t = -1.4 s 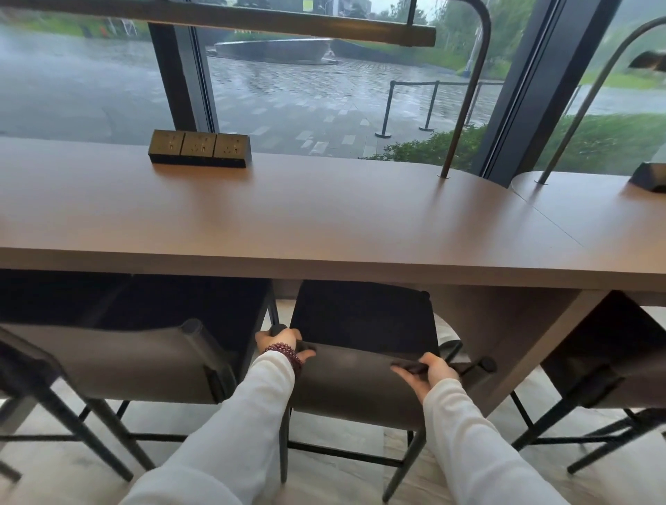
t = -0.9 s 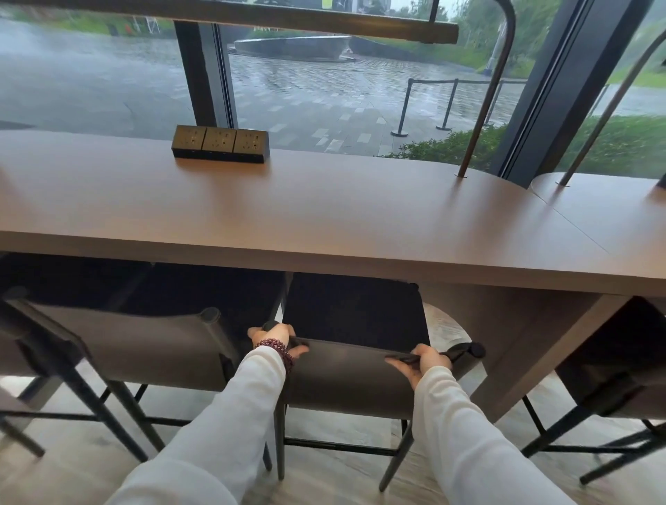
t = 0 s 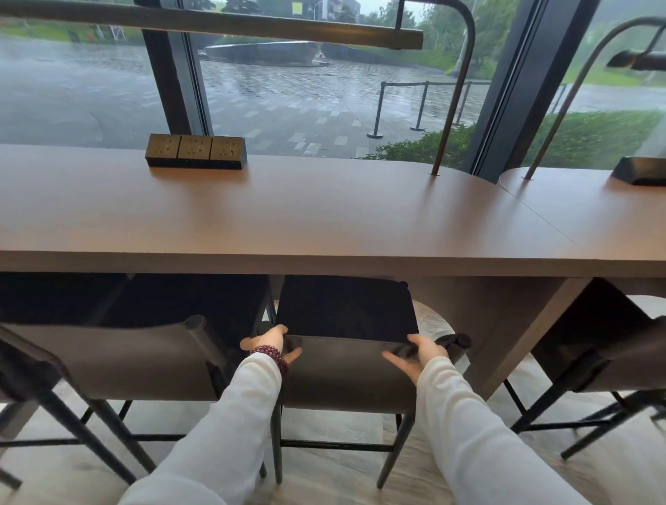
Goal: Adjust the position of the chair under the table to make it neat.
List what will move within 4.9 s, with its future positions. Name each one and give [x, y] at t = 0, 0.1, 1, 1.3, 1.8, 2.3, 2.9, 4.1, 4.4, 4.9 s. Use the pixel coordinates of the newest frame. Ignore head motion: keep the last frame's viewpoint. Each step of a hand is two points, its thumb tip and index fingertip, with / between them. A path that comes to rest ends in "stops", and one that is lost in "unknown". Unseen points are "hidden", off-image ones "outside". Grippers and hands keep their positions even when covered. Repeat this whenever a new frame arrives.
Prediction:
dark bar chair with leather backrest: [346, 353] [454, 329] [454, 329] [454, 329] [454, 329] [454, 329] [454, 329] [454, 329] hidden hidden
dark bar chair with leather backrest: [609, 349] [609, 349] [609, 349] [609, 349] [609, 349] [609, 349] [611, 342] [624, 341] stops
left hand: [287, 329]/[254, 337] [279, 326]/[243, 335] [642, 387]/[640, 380] outside outside outside outside outside outside outside
right hand: [404, 339]/[408, 337] [412, 337]/[415, 336] outside outside outside outside outside outside outside outside

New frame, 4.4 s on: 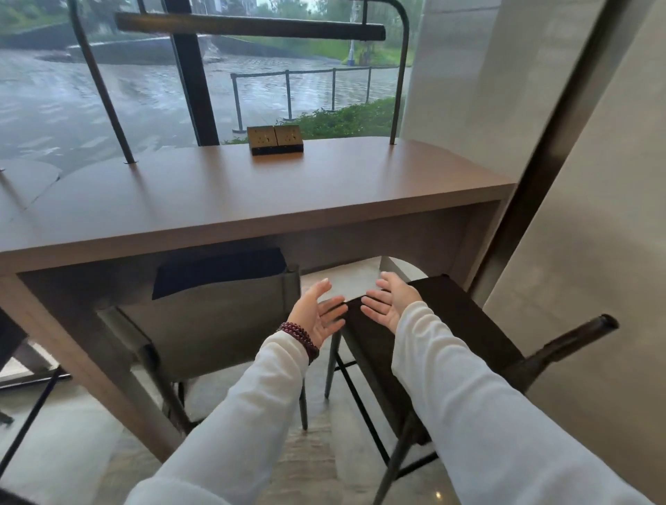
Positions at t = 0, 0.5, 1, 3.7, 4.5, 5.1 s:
dark bar chair with leather backrest: [463, 344] [463, 344] [463, 344] [413, 290] [389, 282] [391, 273]
left hand: [335, 285]/[341, 289] [482, 320]/[489, 323] [523, 358]/[509, 384] [408, 276]/[404, 273] [372, 272]/[371, 266] [369, 266]/[367, 258]
right hand: [384, 277]/[377, 285] [523, 311]/[511, 318] [571, 340]/[562, 344] [457, 262]/[457, 257] [422, 261]/[419, 261] [419, 256]/[414, 252]

